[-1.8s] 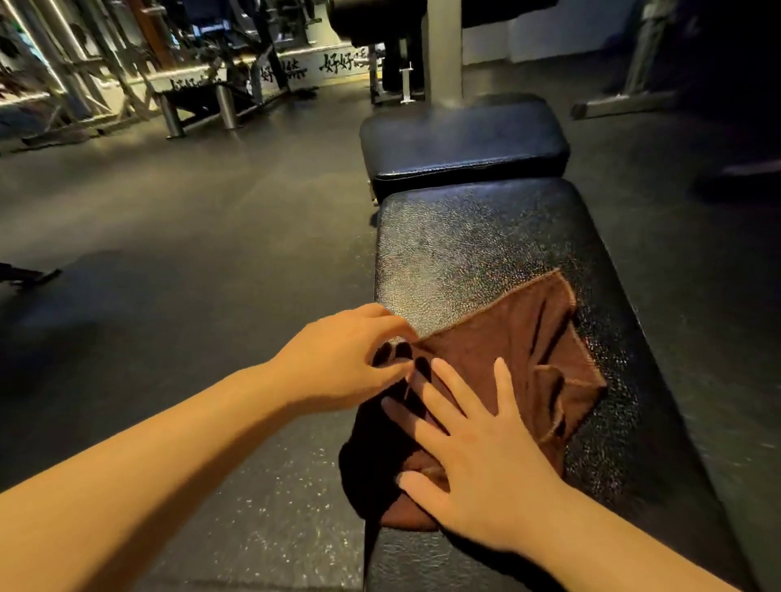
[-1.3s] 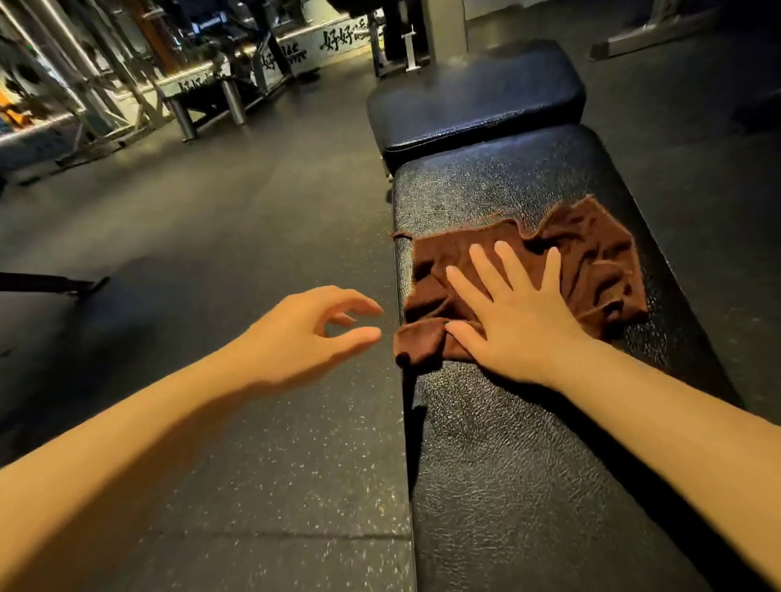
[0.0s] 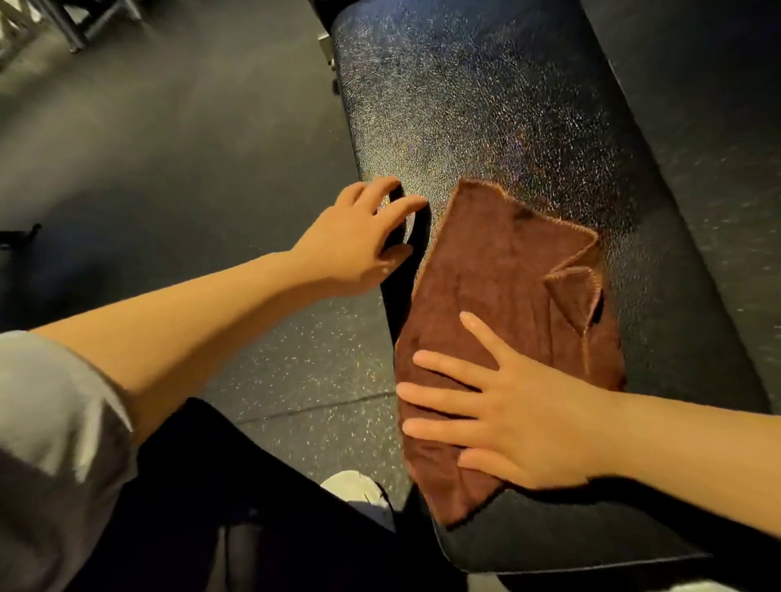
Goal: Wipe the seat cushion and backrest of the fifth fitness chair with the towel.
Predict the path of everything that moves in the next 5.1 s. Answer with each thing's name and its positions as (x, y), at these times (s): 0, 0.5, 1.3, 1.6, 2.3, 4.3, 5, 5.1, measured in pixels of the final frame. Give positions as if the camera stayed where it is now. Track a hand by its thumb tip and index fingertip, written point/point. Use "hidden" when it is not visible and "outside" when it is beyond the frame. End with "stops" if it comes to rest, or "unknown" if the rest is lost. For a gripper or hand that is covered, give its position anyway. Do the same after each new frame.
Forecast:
brown towel: (510, 337) (523, 398) (616, 366) (617, 315) (656, 429) (596, 294) (647, 367) (651, 375)
left hand: (409, 248)/(414, 203) (427, 260)/(436, 198) (516, 271)/(530, 221) (516, 257)/(528, 211) (522, 272)/(535, 223) (568, 161)/(606, 122) (584, 168)/(603, 125) (587, 173)/(602, 129)

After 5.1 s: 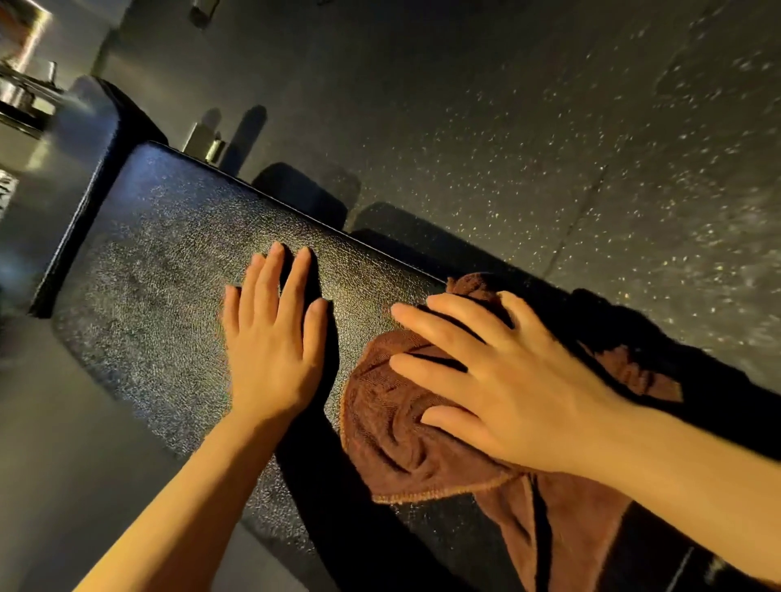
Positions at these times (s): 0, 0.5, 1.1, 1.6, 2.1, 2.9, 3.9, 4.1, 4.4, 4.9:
brown towel: (500, 427) (540, 465) (549, 522) (389, 478) (267, 422) (234, 434) (276, 478) (333, 550) (342, 558) (337, 532)
left hand: (316, 297)/(300, 249) (361, 360)/(338, 295) (364, 411)/(358, 343) (250, 497)/(252, 463) (227, 551)/(234, 520) (309, 571)/(250, 527) (353, 533)/(324, 494) outside/(404, 590) outside/(416, 590) (334, 532)/(342, 515)
right hand: (424, 404)/(402, 352) (501, 462)/(505, 347) (496, 555)/(431, 457) (330, 530)/(262, 483) (209, 433)/(162, 381) (184, 461)/(135, 431) (276, 472)/(241, 442) (256, 492)/(220, 462) (312, 511)/(257, 486) (263, 459)/(226, 438)

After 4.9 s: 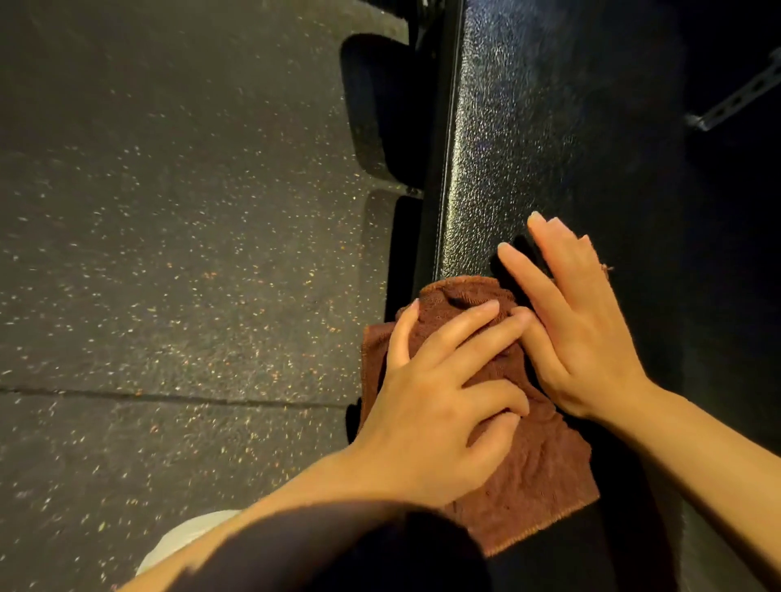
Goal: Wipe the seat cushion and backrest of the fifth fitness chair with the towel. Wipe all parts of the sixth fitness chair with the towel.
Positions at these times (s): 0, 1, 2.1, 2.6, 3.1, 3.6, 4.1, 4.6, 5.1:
brown towel: (488, 409) (590, 130) (591, 51) (554, 55) (517, 78) outside hidden hidden hidden
left hand: (506, 412)/(519, 411) (639, 102)/(655, 62) (616, 81)/(633, 46) (600, 97)/(622, 64) (520, 69)/(521, 80) outside unknown
right hand: (517, 298)/(509, 241) (664, 50)/(696, 21) (612, 123)/(641, 71) (626, 115)/(625, 109) (518, 123)/(532, 107) outside unknown

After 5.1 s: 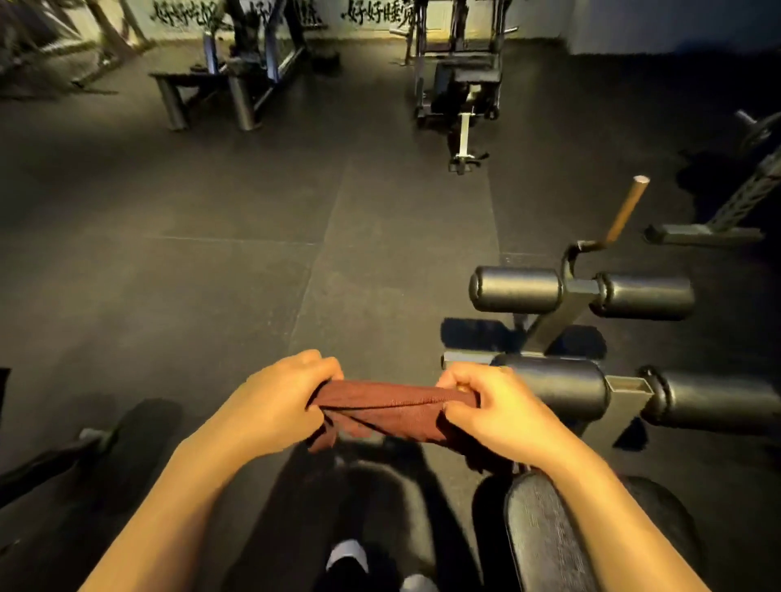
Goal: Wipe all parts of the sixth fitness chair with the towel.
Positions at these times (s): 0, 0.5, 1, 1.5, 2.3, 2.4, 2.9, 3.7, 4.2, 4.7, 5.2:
brown towel: (397, 409) (341, 161) (391, 85) (449, 50) (516, 28) (526, 23) (547, 20) outside outside outside outside
left hand: (320, 402)/(336, 397) (291, 178)/(290, 175) (354, 74)/(357, 69) (415, 54)/(424, 36) (485, 27)/(492, 22) (496, 21)/(503, 16) (514, 23)/(522, 16) (545, 1)/outside outside outside outside
right hand: (445, 407)/(444, 411) (373, 131)/(390, 145) (423, 77)/(437, 80) (475, 35)/(489, 31) (543, 29)/(546, 26) (553, 26)/(556, 22) (572, 18)/(573, 6) outside outside outside outside

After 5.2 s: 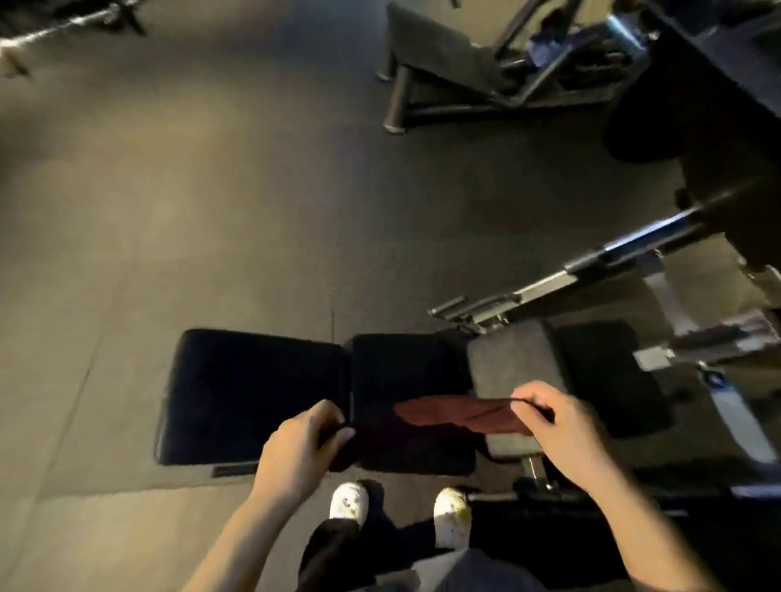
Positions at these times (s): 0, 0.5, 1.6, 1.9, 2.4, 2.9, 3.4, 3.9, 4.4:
brown towel: (430, 419) (256, 499) (195, 427) (185, 422) (195, 374) (185, 416) (192, 379) (182, 400) (194, 453)
left hand: (351, 428)/(339, 426) (164, 555)/(163, 556) (187, 405)/(164, 411) (193, 401)/(171, 390) (204, 340)/(183, 324) (198, 421)/(186, 397) (192, 344)/(173, 332) (196, 399)/(185, 379) (209, 479)/(188, 439)
right hand: (514, 412)/(509, 411) (317, 414)/(312, 418) (199, 361)/(210, 343) (204, 367)/(210, 342) (195, 349)/(206, 339) (197, 367)/(204, 345) (203, 353)/(212, 340) (204, 364)/(212, 346) (185, 371)/(213, 352)

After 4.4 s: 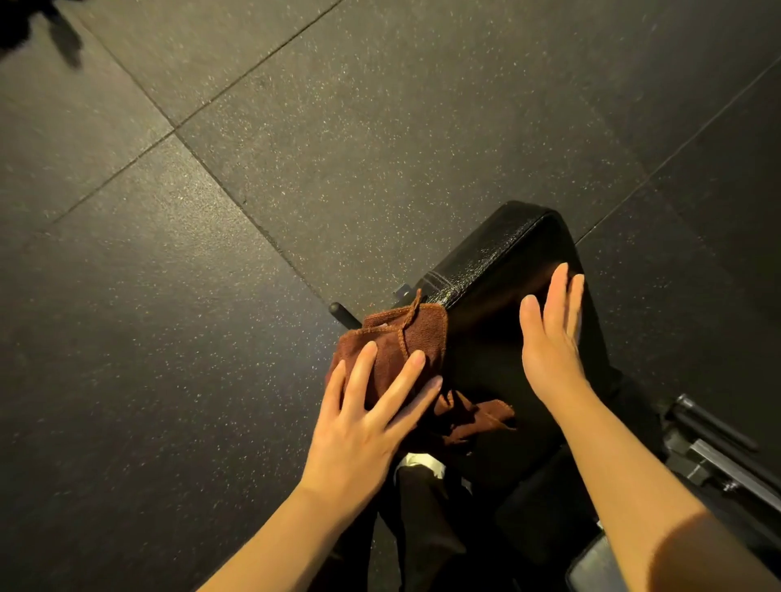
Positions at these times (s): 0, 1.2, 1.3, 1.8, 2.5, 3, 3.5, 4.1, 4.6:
brown towel: (409, 378) (449, 366) (452, 359) (452, 355) (455, 379) (459, 384) (449, 407) (450, 438) (437, 402)
left hand: (392, 421)/(429, 369) (455, 337)/(468, 292) (456, 337)/(468, 291) (455, 337)/(468, 291) (470, 331)/(483, 278) (468, 341)/(445, 304) (420, 344)/(425, 322) (387, 427)/(385, 378) (346, 409)/(333, 411)
right hand: (529, 285)/(551, 265) (533, 293)/(567, 267) (534, 291)/(566, 267) (533, 288)/(561, 265) (545, 273)/(581, 244) (555, 344)/(572, 297) (417, 428)/(427, 359) (439, 457)/(457, 437) (367, 404)/(354, 362)

